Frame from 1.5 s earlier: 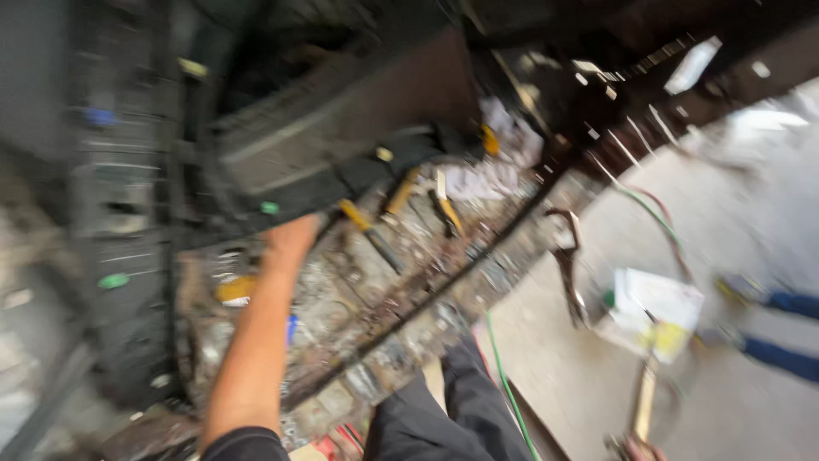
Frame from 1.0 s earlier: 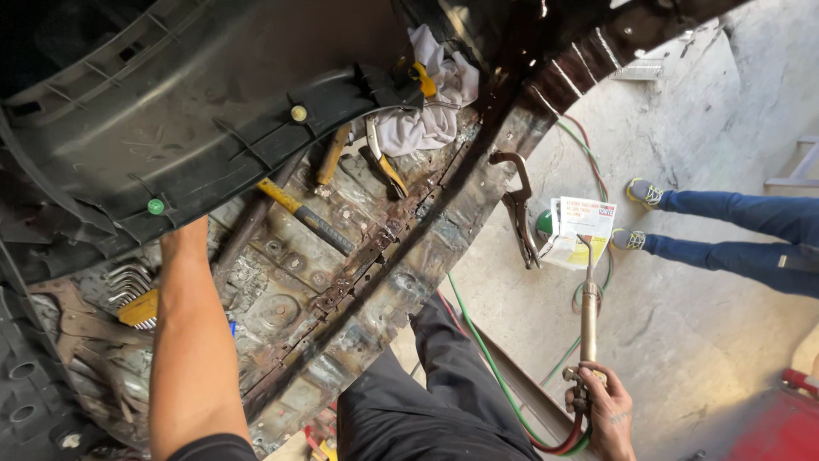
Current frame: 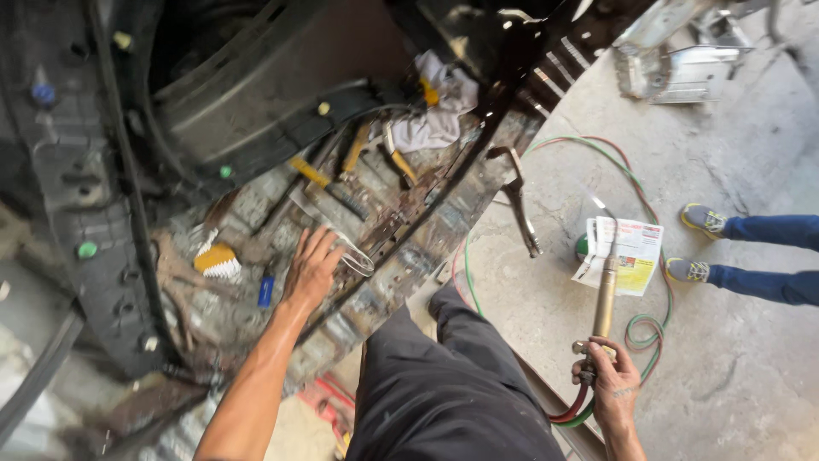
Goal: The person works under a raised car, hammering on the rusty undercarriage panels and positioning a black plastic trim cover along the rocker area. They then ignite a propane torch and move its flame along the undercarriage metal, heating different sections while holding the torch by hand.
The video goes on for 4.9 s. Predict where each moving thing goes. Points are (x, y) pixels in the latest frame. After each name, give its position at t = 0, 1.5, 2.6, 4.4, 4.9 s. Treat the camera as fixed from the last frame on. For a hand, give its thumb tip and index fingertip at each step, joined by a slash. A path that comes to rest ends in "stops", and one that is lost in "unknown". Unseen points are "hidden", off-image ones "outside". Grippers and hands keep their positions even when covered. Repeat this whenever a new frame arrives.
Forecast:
brass gas torch: (607, 292) (554, 224) (566, 210) hidden hidden
yellow-handled hammer: (320, 179) (313, 202) (338, 225) stops
curved black plastic trim cover: (275, 96) (275, 96) (275, 96) (246, 132) (211, 114)
thin bent wire rods: (339, 243) (296, 261) stops
white rag: (435, 113) (435, 113) (449, 94) (421, 114) (421, 114)
yellow tape measure: (427, 90) (427, 90) (426, 99) (409, 107) (409, 107)
left hand: (327, 260)/(340, 245) (331, 224)/(318, 219) (446, 160)/(459, 139) (194, 196)/(204, 206) (139, 188)/(137, 191)
right hand: (596, 346)/(593, 340) (584, 287)/(580, 277) (594, 299)/(589, 285) unknown

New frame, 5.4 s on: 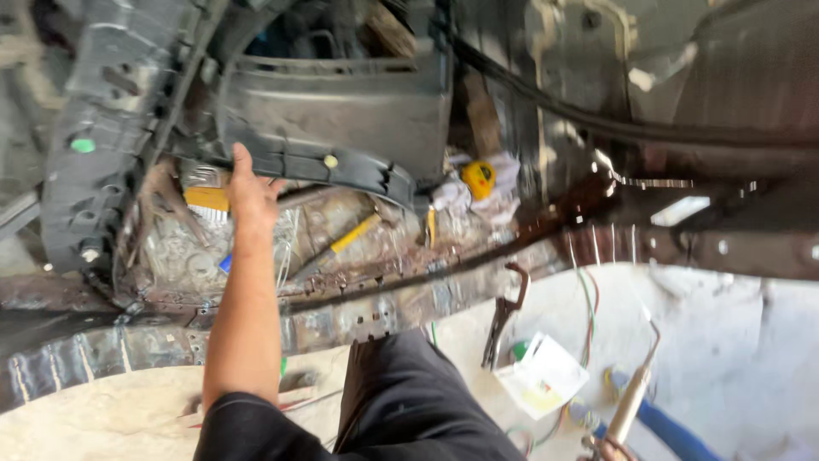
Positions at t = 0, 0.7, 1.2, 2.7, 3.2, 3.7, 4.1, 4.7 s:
brass gas torch: (630, 400) (610, 416) (599, 427) (563, 432) (569, 431) (569, 430) (566, 439) (567, 430)
yellow-handled hammer: (348, 238) (348, 238) (354, 237) (474, 237) (476, 241) (471, 249) (481, 249) (465, 254)
left hand: (238, 150)/(244, 150) (259, 286)/(253, 256) (340, 255)/(335, 237) (457, 244)/(458, 243) (463, 242)/(457, 247) (445, 260)/(459, 241) (458, 259)/(471, 240) (444, 260)/(457, 242)
right hand: (607, 436)/(609, 426) (582, 450)/(576, 448) outside outside outside outside outside outside

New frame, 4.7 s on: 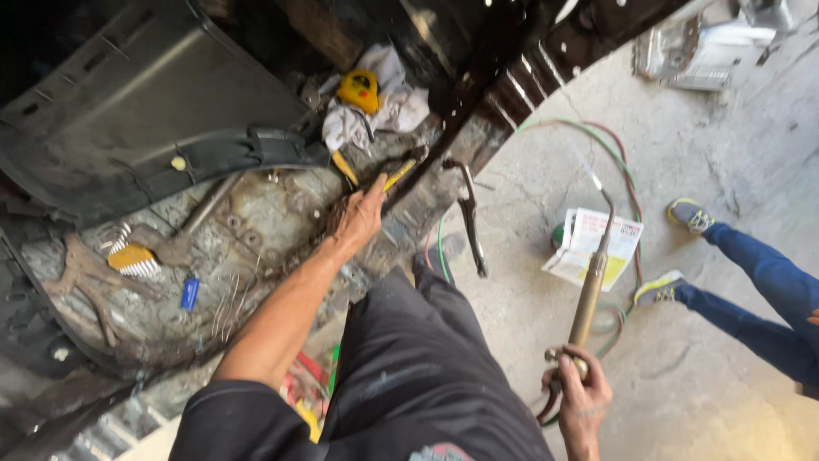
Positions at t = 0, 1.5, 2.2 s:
yellow-handled hammer: (394, 177) (305, 244) (258, 214)
left hand: (384, 194)/(387, 169) (297, 263)/(290, 250) (255, 230)/(242, 218)
right hand: (566, 360)/(566, 349) (572, 358)/(571, 347) (578, 346)/(574, 335)

